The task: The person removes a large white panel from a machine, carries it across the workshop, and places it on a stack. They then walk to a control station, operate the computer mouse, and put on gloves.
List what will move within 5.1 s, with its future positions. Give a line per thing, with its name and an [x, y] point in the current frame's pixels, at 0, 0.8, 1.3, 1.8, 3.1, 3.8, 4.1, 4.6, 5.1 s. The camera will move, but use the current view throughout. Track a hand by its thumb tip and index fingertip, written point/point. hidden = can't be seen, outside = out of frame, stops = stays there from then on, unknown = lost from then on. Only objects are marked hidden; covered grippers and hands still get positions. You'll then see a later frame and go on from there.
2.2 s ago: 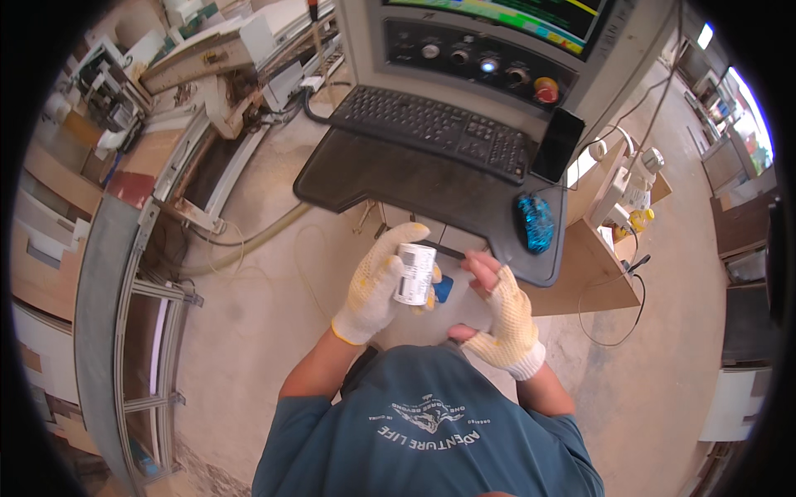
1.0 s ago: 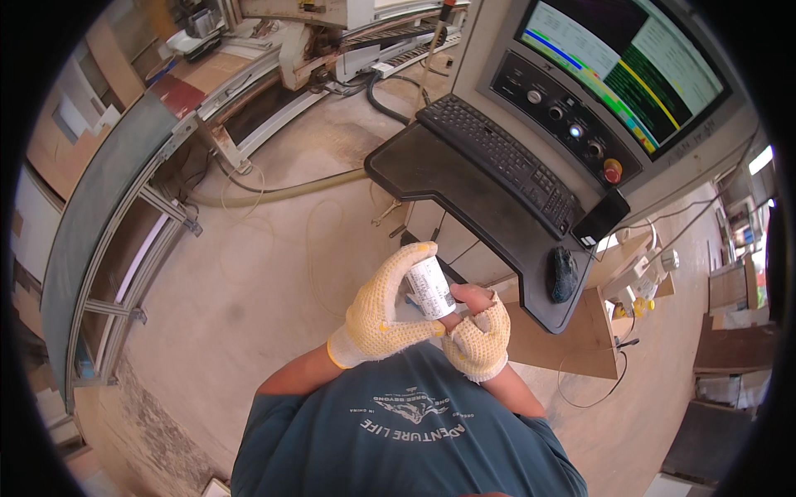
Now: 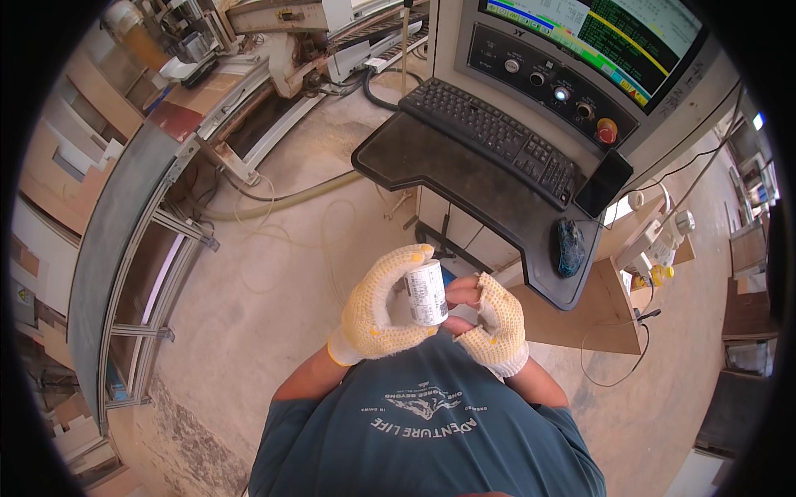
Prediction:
roll of white printed labels: [427, 293] [438, 298] [435, 299] [433, 298] [436, 303] [437, 299] [437, 289] [425, 147] [450, 157]
left hand: [433, 329]/[420, 256] [441, 321]/[436, 257] [443, 324]/[444, 263] [443, 325]/[446, 265] [443, 327]/[446, 269] [440, 324]/[443, 267] [441, 309]/[444, 254] [372, 295]/[353, 260] [352, 309]/[348, 293]
right hand: [439, 326]/[444, 299] [466, 306]/[427, 279] [463, 308]/[421, 285] [461, 301]/[422, 274] [465, 301]/[426, 272] [466, 299]/[422, 271] [442, 299]/[432, 259] [425, 161]/[430, 126] [448, 167]/[456, 139]

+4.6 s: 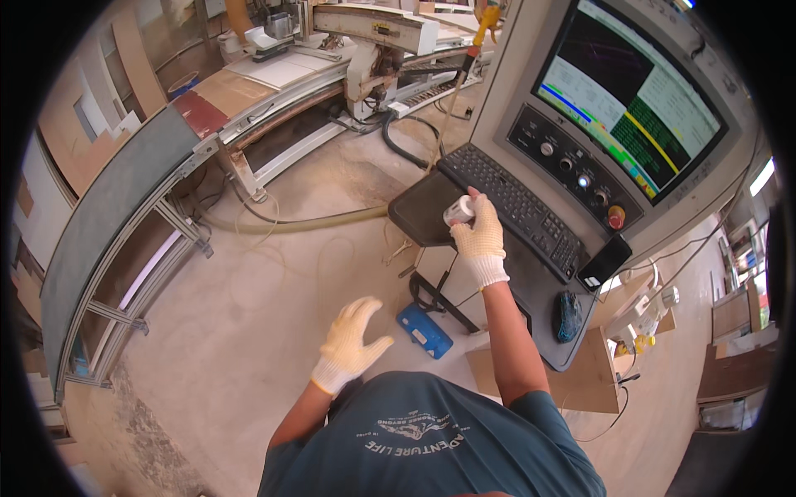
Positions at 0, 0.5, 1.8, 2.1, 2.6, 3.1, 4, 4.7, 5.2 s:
roll of white printed labels: [459, 211] [476, 222] [466, 222] [463, 224] [342, 260] hidden hidden hidden hidden
thin white offcut strip: hidden hidden [258, 80] [258, 80] [258, 80] [258, 80] [257, 71] [242, 81] [197, 124]
left hand: [388, 341]/[376, 304] [357, 349]/[354, 333] [437, 242]/[434, 218] [457, 227]/[456, 205] [326, 247]/[357, 240] [243, 258]/[242, 270] [229, 199]/[230, 209] [220, 227]/[225, 242] [171, 327]/[179, 333]
right hand: [457, 224]/[468, 193] [472, 232]/[484, 207] [466, 235]/[477, 211] [459, 240]/[473, 218] [350, 272]/[350, 251] [309, 256]/[314, 255] [283, 98]/[290, 98] [261, 114]/[266, 115] [211, 163]/[213, 164]

